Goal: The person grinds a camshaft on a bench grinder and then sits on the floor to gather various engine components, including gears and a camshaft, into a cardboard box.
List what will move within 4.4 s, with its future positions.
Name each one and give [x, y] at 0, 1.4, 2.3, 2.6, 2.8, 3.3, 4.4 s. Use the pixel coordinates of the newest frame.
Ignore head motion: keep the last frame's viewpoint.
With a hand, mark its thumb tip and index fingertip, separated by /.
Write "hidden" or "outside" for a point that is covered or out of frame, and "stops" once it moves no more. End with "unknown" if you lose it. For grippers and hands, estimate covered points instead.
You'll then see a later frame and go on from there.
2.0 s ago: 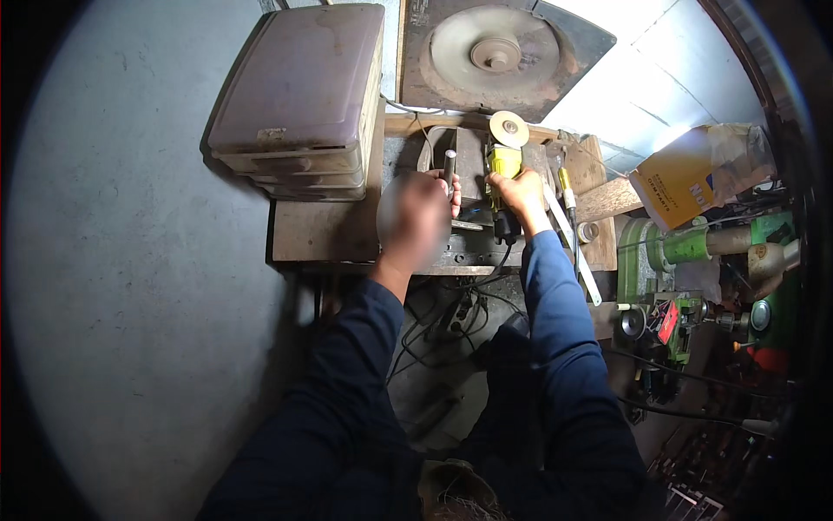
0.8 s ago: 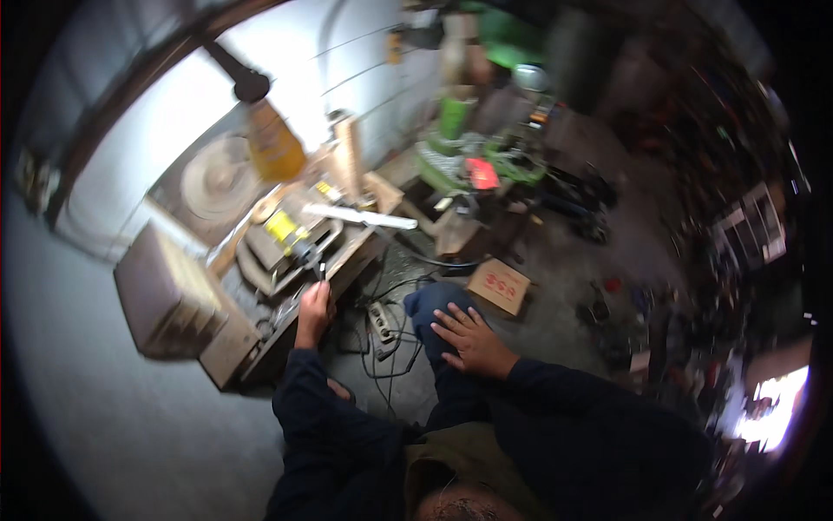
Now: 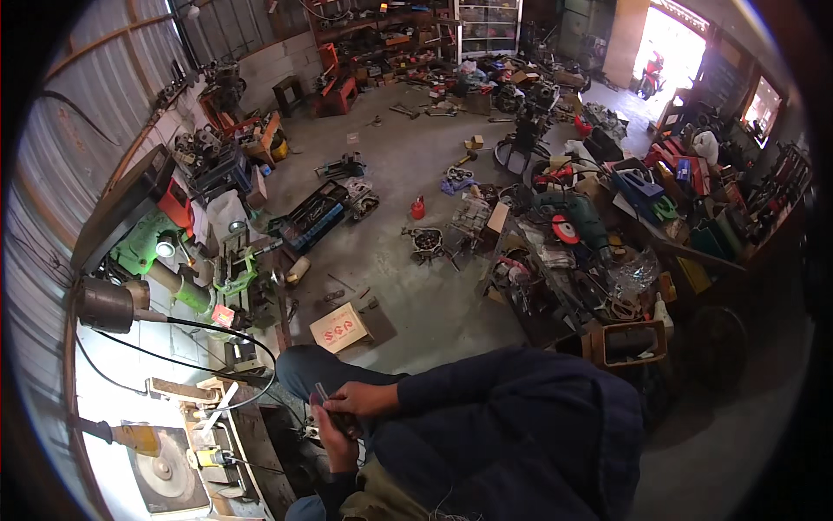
steel rod punch: [327, 401] [239, 394] [263, 334] [278, 218] [331, 132] [334, 159] [368, 50]
left hand: [315, 409]/[321, 392] [217, 406]/[238, 420] [240, 345]/[256, 351] [243, 222]/[264, 227] [296, 128]/[316, 139] [312, 154]/[320, 162] [370, 49]/[380, 55]
right hand: [326, 406]/[331, 414] [368, 391]/[365, 354] [362, 378]/[387, 358] [351, 218]/[351, 201] [377, 117]/[370, 92] [435, 223]/[443, 192] [447, 259]/[457, 275]

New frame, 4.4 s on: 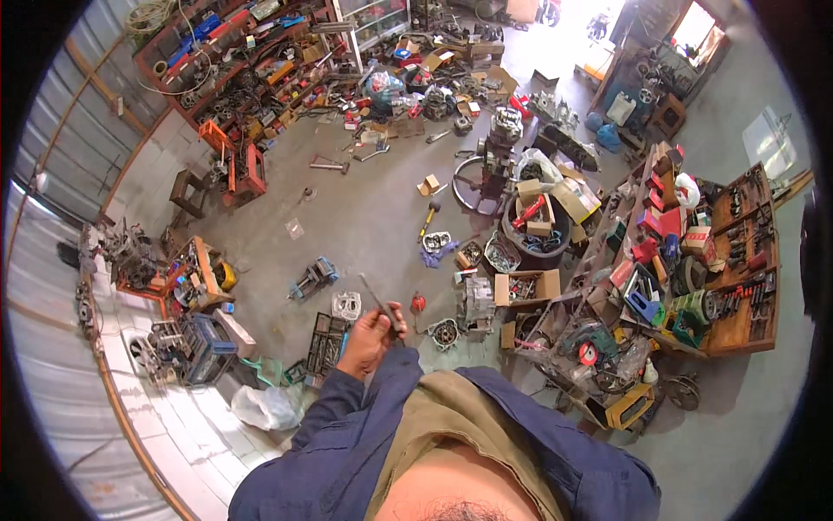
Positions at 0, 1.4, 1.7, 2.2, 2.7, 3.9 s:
steel rod punch: [380, 305] [363, 44] [366, 46] [356, 70] [362, 110] [338, 153]
red oil can: [418, 303] [418, 303] [418, 303] [418, 303] [418, 303] [399, 292]
left hand: [389, 313]/[401, 307] [371, 42]/[378, 45] [369, 52]/[376, 55] [354, 75]/[364, 74] [352, 105]/[349, 104] [338, 150]/[331, 150]
right hand: [497, 386]/[504, 386] [378, 55]/[381, 53] [374, 54]/[375, 57] [364, 78]/[363, 83] [364, 198]/[363, 199] [402, 296]/[401, 301]

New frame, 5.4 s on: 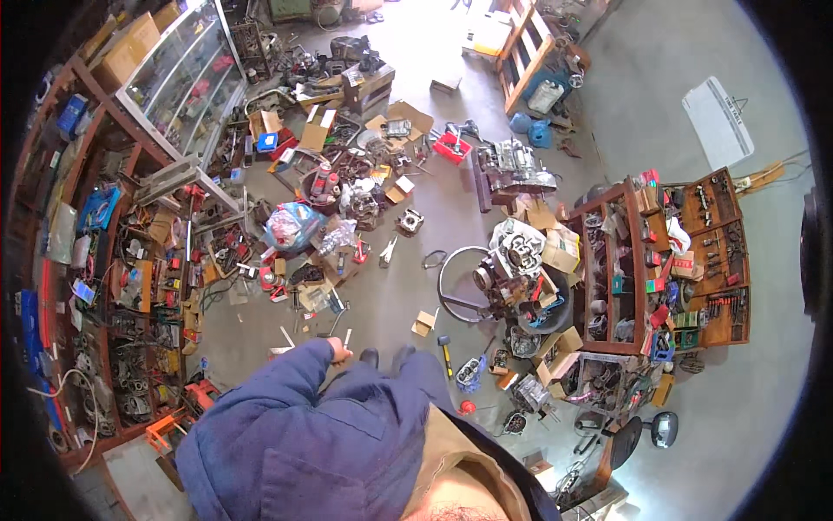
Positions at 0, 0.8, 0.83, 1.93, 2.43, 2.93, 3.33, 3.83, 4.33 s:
steel rod punch: [346, 340] [356, 231] [362, 222] [462, 91] [424, 118] [435, 126] [419, 138] [419, 138] hidden
left hand: [350, 353]/[343, 358] [358, 256]/[354, 265] [362, 245]/[361, 254] [452, 177]/[421, 179] [456, 177]/[435, 181] [459, 167]/[439, 172] [451, 178]/[438, 184] [443, 178]/[439, 186] [374, 164]/[370, 166]
right hand: [453, 404]/[457, 407] [486, 277]/[483, 289] [489, 270]/[485, 282] [462, 127]/[464, 132] [425, 144]/[427, 149] [436, 149]/[438, 149] [460, 206]/[460, 210] [490, 176]/[484, 180] [498, 159]/[501, 169]

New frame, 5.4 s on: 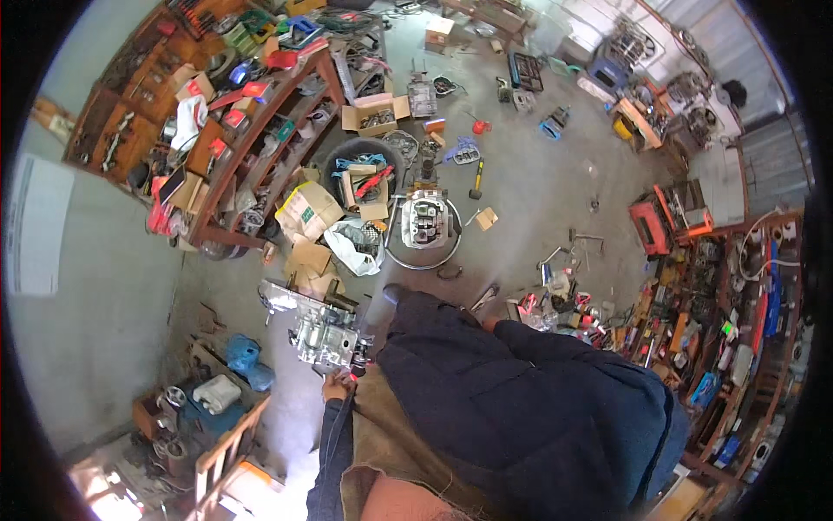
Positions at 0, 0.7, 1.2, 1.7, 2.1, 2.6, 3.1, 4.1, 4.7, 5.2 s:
small red cardboard parts box: hidden hidden hidden hidden hidden hidden hidden [455, 17] [572, 93] [623, 170]
left hand: [343, 374]/[342, 367] [358, 344]/[360, 338] [380, 295]/[377, 300] [465, 188]/[450, 192] [498, 135]/[478, 141] [481, 74]/[472, 80] [459, 69]/[462, 84] [479, 35]/[482, 48] [568, 84]/[561, 103] [619, 156]/[620, 189]
right hand: [476, 327]/[482, 325] [518, 361]/[523, 361] [535, 310]/[533, 313] [600, 209]/[599, 205] [591, 179]/[589, 177] [556, 78]/[554, 80] outside [459, 21]/[451, 19] [562, 81]/[557, 90] [618, 152]/[620, 175]

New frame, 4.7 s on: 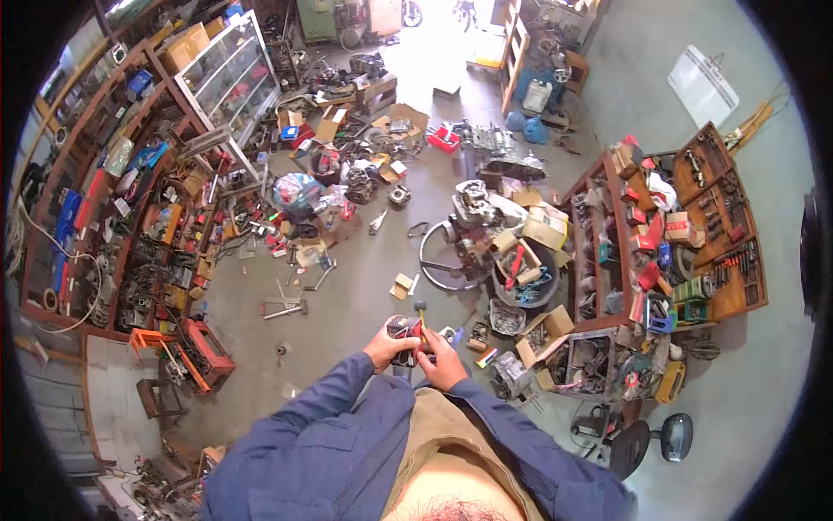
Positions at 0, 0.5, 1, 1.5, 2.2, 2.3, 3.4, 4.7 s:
small red cardboard parts box: [405, 340] [330, 246] [313, 164] [359, 85] [447, 36] [451, 32] [497, 16] [495, 57]
steel camshaft with bearing: hidden hidden hidden hidden [446, 37] [450, 33] [497, 17] [491, 55]
left hand: [418, 341]/[413, 324] [340, 257]/[328, 234] [312, 155]/[316, 160] [332, 74]/[360, 87] [438, 32]/[442, 33] [444, 27]/[445, 30] [495, 17]/[501, 21] [497, 47]/[499, 51]
right hand: [422, 351]/[429, 326] [340, 261]/[339, 231] [325, 163]/[328, 140] [390, 60]/[381, 78] [471, 47]/[468, 53] [473, 45]/[471, 50] [509, 15]/[507, 17] [488, 58]/[492, 65]

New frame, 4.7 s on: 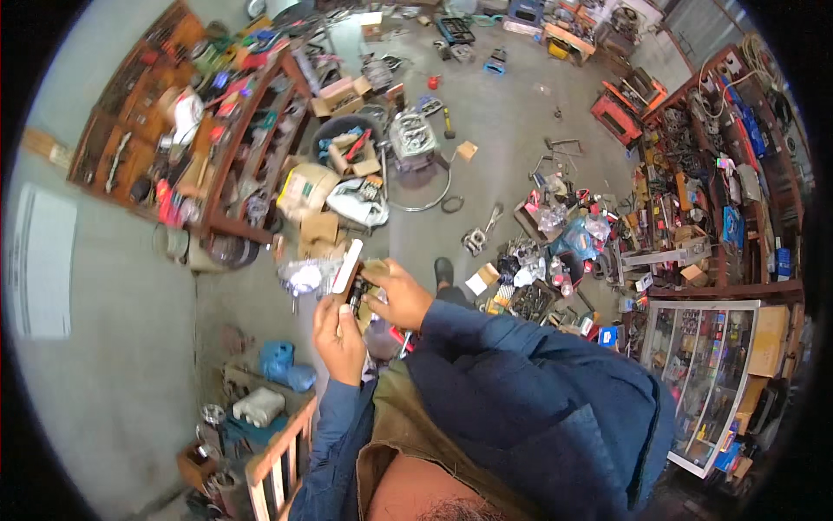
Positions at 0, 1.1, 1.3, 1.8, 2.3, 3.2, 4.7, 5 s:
small red cardboard parts box: [357, 284] [575, 66] [584, 51] [624, 10] [668, 28] [672, 106] [611, 192] [611, 191]
steel camshaft with bearing: [363, 294] [573, 90] [579, 76] [616, 31] [663, 52] [712, 55] [620, 199] [625, 204]
left hand: [344, 307]/[342, 304] [552, 81]/[553, 86] [559, 64]/[561, 67] [606, 21]/[609, 24] [654, 39]/[658, 41] [665, 106]/[661, 109] [607, 193]/[605, 198] [615, 211]/[613, 215]
right hand: [369, 297]/[366, 275] [579, 108]/[586, 101] [583, 88]/[590, 84] [611, 37]/[627, 32] [657, 54]/[672, 57] [704, 48]/[723, 66] [621, 192]/[616, 198] [624, 196]/[623, 201]

